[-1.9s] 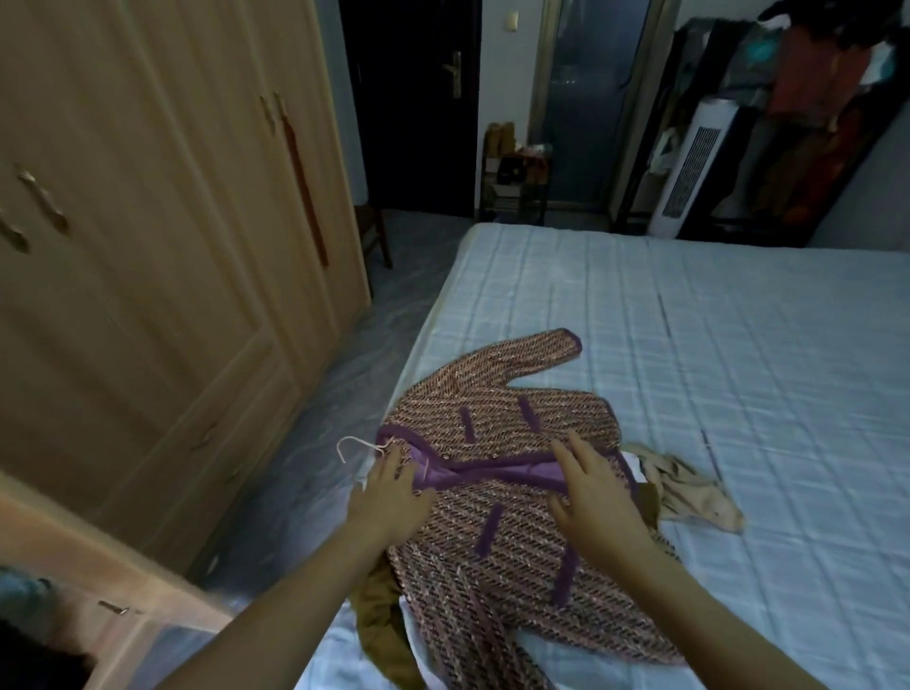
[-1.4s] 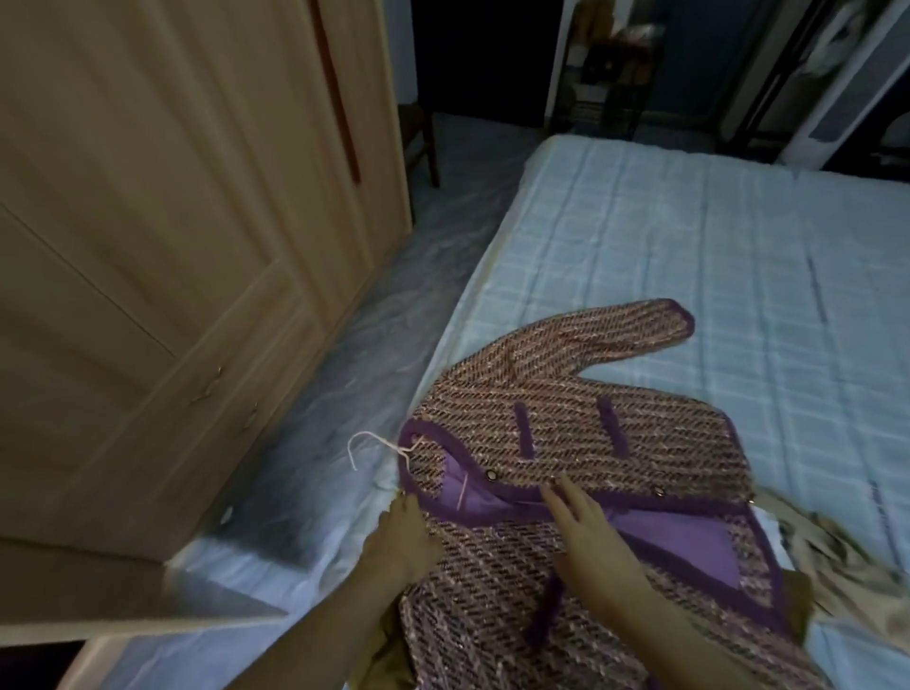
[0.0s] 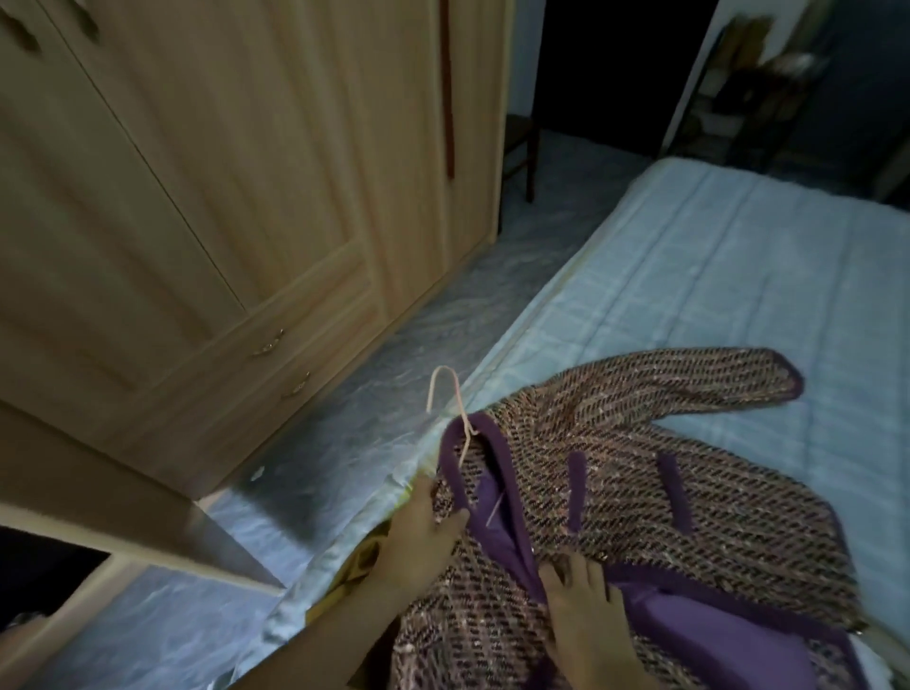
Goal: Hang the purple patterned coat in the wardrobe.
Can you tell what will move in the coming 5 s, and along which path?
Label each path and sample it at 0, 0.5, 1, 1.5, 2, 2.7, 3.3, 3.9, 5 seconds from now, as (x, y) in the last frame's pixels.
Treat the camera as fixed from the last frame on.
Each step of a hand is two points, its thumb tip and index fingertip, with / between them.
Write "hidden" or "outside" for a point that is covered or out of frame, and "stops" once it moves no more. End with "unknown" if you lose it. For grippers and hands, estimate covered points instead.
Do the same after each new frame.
purple patterned coat on a hanger: (604, 555) (795, 591) hidden hidden hidden hidden hidden hidden hidden
left hand: (464, 508)/(456, 474) (680, 437)/(758, 361) unknown
right hand: outside/(550, 617) (847, 338)/(821, 181) unknown

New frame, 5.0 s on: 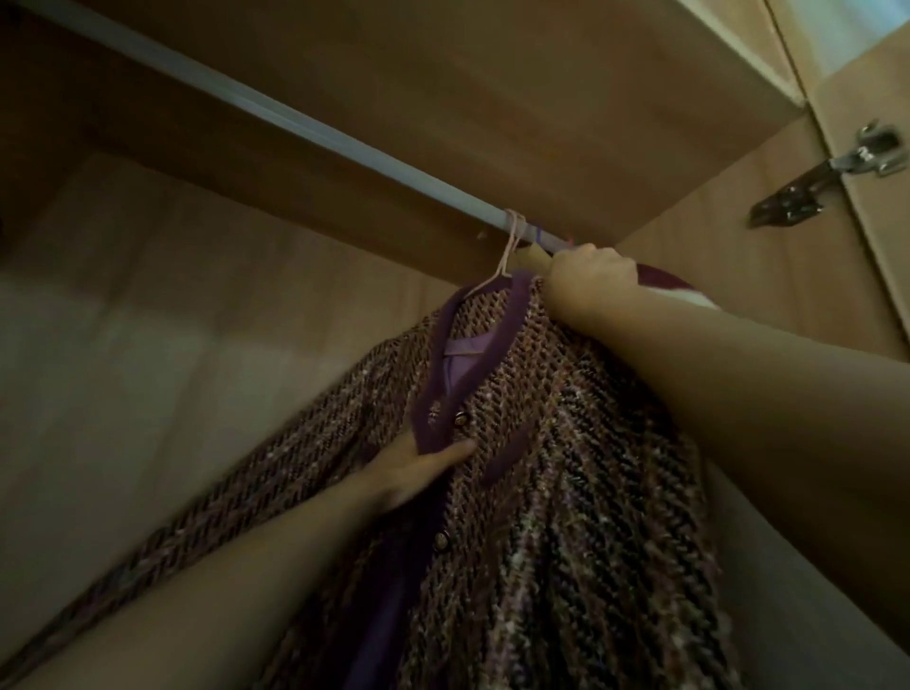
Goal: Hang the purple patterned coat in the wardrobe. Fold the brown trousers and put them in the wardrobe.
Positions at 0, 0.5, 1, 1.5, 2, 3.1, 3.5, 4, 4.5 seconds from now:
purple patterned coat on a hanger: (476, 498) (512, 532) (552, 529) (518, 566) (530, 659) hidden hidden hidden hidden
left hand: (477, 446)/(459, 422) (533, 528)/(479, 460) (519, 544)/(492, 487) (404, 649)/(361, 540) unknown

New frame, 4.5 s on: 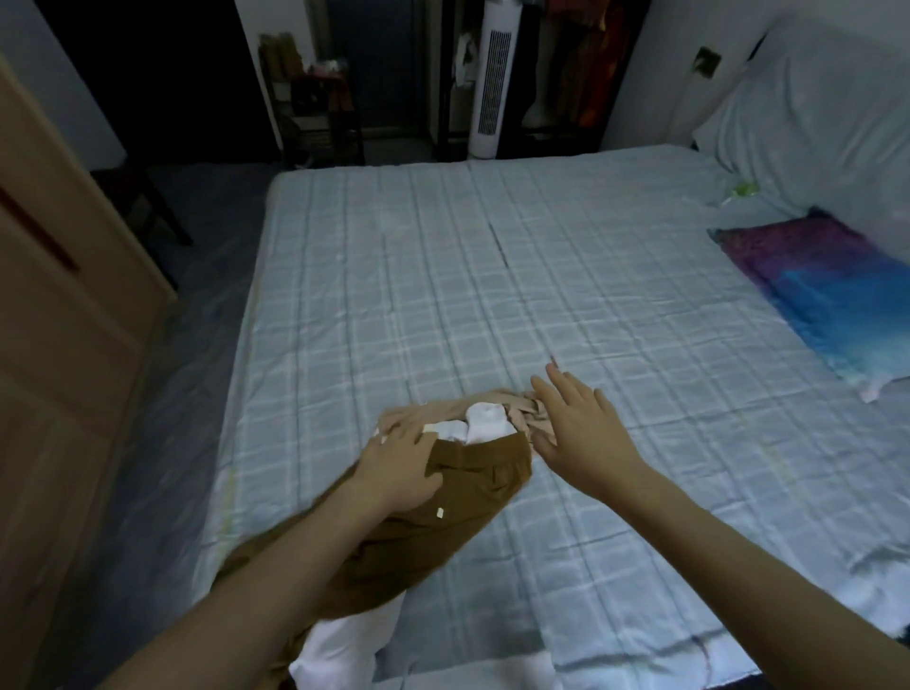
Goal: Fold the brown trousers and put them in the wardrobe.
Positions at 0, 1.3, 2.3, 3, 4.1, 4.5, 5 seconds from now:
brown trousers: (391, 548) (448, 528) (485, 358) (569, 198) (531, 515) (527, 517) (539, 512)
left hand: (440, 471)/(438, 428) (462, 480)/(461, 469) (437, 211)/(431, 213) (539, 198)/(540, 154) outside/(558, 646) outside (616, 689)/(614, 688)
right hand: (529, 423)/(535, 373) (562, 445)/(542, 439) (608, 195)/(612, 197) (713, 201)/(752, 198) (704, 644)/(686, 633) (669, 657)/(676, 638) outside/(611, 644)

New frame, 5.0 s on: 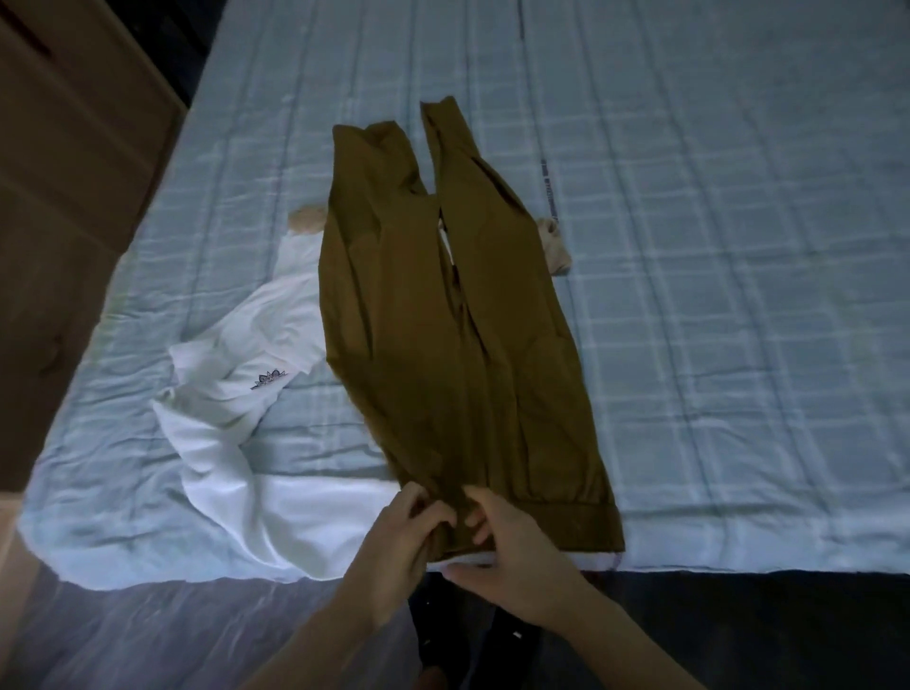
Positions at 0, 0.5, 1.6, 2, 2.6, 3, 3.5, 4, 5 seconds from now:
brown trousers: (455, 341) (492, 332) (493, 334) (496, 328) (490, 334) (507, 212) hidden hidden hidden
left hand: (447, 535)/(446, 534) (538, 516)/(578, 470) (527, 495)/(530, 483) (500, 492)/(531, 481) (512, 505)/(509, 501) (479, 129)/(479, 126) unknown
right hand: (445, 560)/(458, 487) (566, 514)/(563, 506) (597, 525)/(593, 482) (625, 522)/(605, 508) (625, 557)/(629, 527) (680, 193)/(684, 157) unknown

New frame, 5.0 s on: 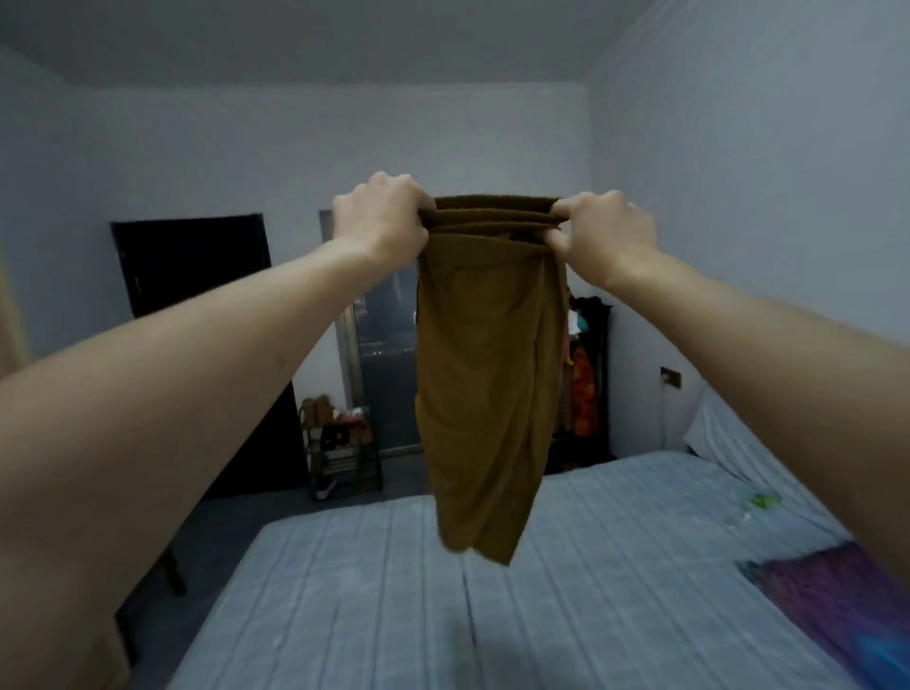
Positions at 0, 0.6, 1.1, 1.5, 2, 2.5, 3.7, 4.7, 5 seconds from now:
brown trousers: (486, 391) outside outside outside outside outside outside outside outside
left hand: (419, 206)/(436, 206) outside unknown
right hand: (541, 221)/(543, 214) outside unknown

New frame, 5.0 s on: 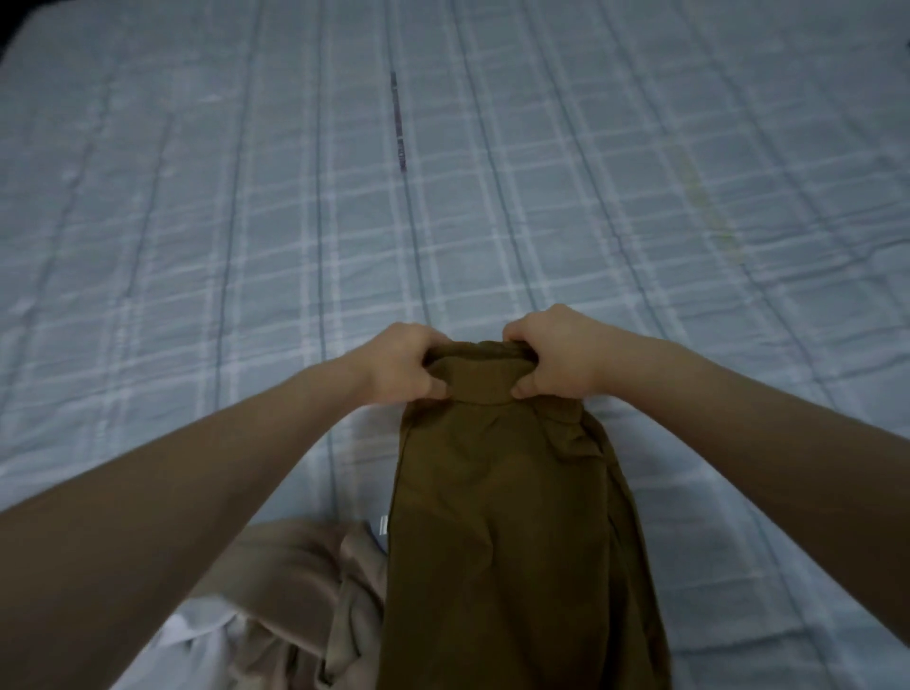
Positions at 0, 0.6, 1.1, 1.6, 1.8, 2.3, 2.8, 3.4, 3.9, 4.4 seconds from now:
brown trousers: (509, 526) hidden (741, 649) outside outside outside outside outside hidden hidden

